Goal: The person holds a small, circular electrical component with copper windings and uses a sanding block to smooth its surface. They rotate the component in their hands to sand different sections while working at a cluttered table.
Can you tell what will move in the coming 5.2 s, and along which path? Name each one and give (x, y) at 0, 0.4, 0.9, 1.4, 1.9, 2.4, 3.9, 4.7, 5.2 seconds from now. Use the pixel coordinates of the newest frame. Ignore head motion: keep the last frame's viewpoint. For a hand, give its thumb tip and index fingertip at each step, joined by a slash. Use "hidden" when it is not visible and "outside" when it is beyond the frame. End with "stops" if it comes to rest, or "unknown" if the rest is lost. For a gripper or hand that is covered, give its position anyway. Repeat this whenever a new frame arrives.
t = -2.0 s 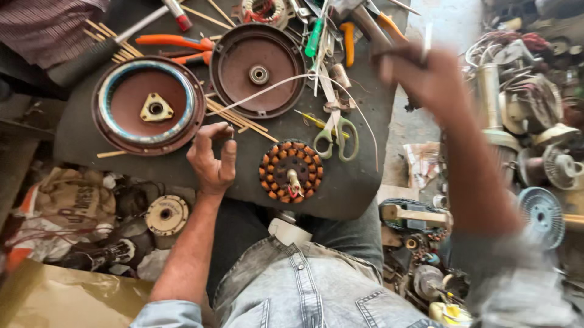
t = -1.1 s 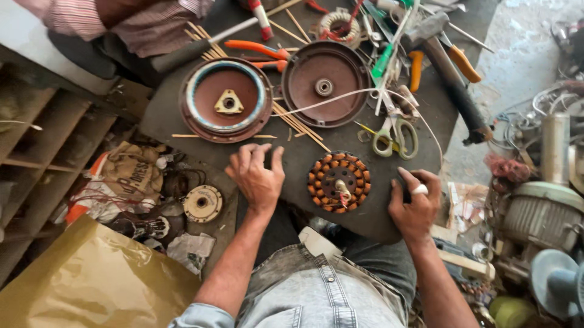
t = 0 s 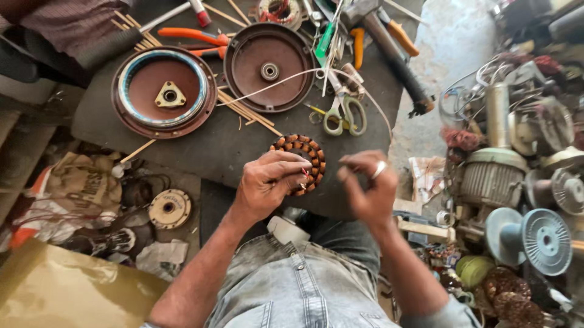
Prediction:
round stator with copper windings and shaft: (299, 162) (301, 166) (296, 161) (298, 162) (299, 156) (299, 155) (305, 161) (304, 145) (305, 147)
left hand: (303, 176)/(304, 162) (297, 178)/(303, 168) (294, 170)/(296, 162) (297, 179)/(301, 168) (299, 176)/(305, 168) (305, 186)/(308, 166) (314, 145)/(313, 136) (312, 149)/(312, 142) (316, 151)/(316, 142)
right hand: (341, 168)/(346, 157) (302, 178)/(310, 170) (306, 186)/(308, 181) (307, 183)/(311, 172) (312, 180)/(315, 175) (312, 181)/(313, 171) (352, 166)/(355, 154) (359, 162)/(365, 150) (343, 155)/(322, 143)

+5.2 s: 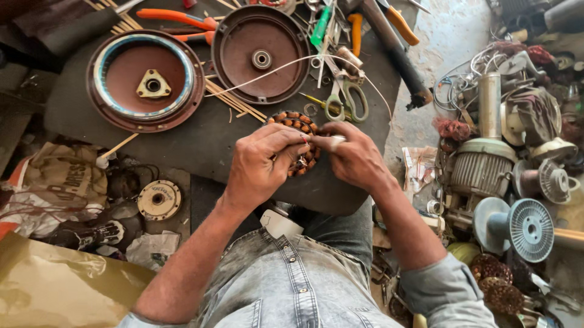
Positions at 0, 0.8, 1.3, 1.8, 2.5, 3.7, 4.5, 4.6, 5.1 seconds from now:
round stator with copper windings and shaft: (293, 140) (290, 140) (290, 144) (292, 142) (293, 140) (307, 144) (291, 138) (293, 135) (295, 131)
left hand: (304, 146)/(303, 136) (271, 179)/(237, 124) (285, 184)/(237, 119) (288, 188)/(237, 118) (293, 181)/(264, 128) (301, 171)/(270, 124) (286, 160)/(270, 118) (288, 158)/(271, 119) (293, 160)/(279, 125)
right hand: (333, 147)/(311, 135) (363, 153)/(365, 140) (358, 156)/(361, 146) (315, 179)/(352, 128) (308, 179)/(342, 119) (368, 185)/(363, 153) (342, 158)/(345, 138) (368, 124)/(369, 103) (360, 132)/(359, 118)

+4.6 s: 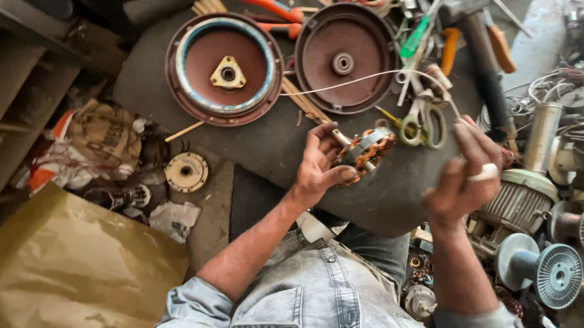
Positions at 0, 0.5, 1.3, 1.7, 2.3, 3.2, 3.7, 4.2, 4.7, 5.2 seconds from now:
round stator with copper windings and shaft: (365, 154) (372, 153) (365, 159) (394, 168) (394, 168) (371, 174) (386, 186) (405, 185) (411, 187) (418, 190)
small folded piece of sandpaper: hidden hidden hidden (457, 170) (423, 216) (407, 193) (361, 218) (360, 224) (394, 192) (373, 228)
left hand: (350, 174)/(334, 126) (358, 180)/(343, 135) (333, 168)/(337, 146) (341, 161)/(322, 146) (412, 225)/(408, 220) (360, 188)/(378, 138) (368, 201)/(385, 130) (369, 206)/(399, 139) (370, 207)/(399, 145) (381, 210)/(403, 141)
right hand: (452, 162)/(457, 138) (432, 163)/(434, 147) outside (487, 168)/(501, 162) (414, 224)/(425, 217) (418, 198)/(414, 186) (369, 206)/(365, 194) (384, 202)/(381, 190) (397, 192)/(394, 182) (380, 211)/(382, 199)

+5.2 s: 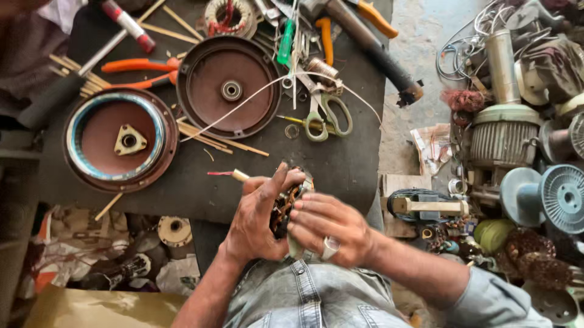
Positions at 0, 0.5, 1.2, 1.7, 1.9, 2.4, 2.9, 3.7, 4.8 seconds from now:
round stator with copper windings and shaft: (289, 206) (291, 202) (294, 198) (293, 198) (293, 198) (290, 195) (289, 194) (286, 202) (281, 209)
small folded piece of sandpaper: (296, 244) (308, 206) (296, 247) (314, 202) (313, 199) (298, 245) (307, 223) (299, 241) (306, 205)
right hand: (303, 223)/(291, 214) (319, 205)/(309, 192) (316, 225)/(300, 207) (310, 201)/(307, 187) (306, 212)/(310, 187) (310, 226)/(296, 212) (310, 222)/(297, 209) (302, 224)/(297, 212) (301, 209)/(303, 195)

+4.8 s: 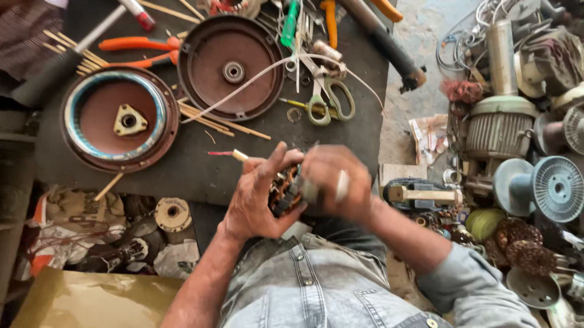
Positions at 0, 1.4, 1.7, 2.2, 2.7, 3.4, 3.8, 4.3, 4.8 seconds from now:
round stator with copper windings and shaft: (287, 189) (286, 189) (284, 185) (279, 196) (270, 194) (275, 197) (277, 197) stops
small folded piece of sandpaper: (308, 190) (293, 234) (307, 187) (341, 169) (309, 203) (299, 191) (298, 200) (294, 234) (295, 231)
left hand: (300, 208)/(282, 146) (296, 205)/(282, 144) (297, 207)/(278, 146) (292, 212)/(273, 150) (285, 205)/(275, 167) (287, 207)/(285, 170) (291, 210)/(288, 167) (295, 210)/(290, 167) (292, 204)/(290, 166)
right hand: (304, 193)/(306, 180) (297, 207)/(289, 200) (306, 183)/(302, 173) (344, 160)/(332, 156) (302, 192)/(300, 184) (300, 192)/(292, 182) (295, 198)/(290, 192) (301, 202)/(293, 202) (294, 218)/(290, 213)

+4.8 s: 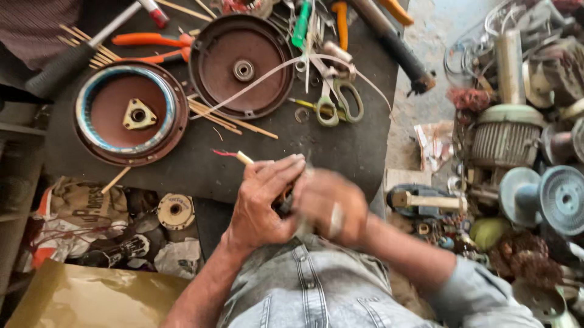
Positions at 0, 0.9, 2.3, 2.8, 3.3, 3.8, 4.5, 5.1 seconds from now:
round stator with copper windings and shaft: (286, 196) (290, 187) (287, 190) (292, 184) (292, 189) (288, 194) (293, 195) (293, 195)
small folded piece of sandpaper: (304, 226) (314, 180) (303, 221) (314, 184) (297, 234) (305, 215) (312, 193) (314, 190)
right hand: (304, 214)/(299, 208) (314, 179)/(308, 168) (303, 209)/(297, 203) (322, 182)/(312, 171) (310, 207)/(293, 202) (313, 203)/(303, 200) (319, 186)/(310, 177) (313, 188)/(309, 183)

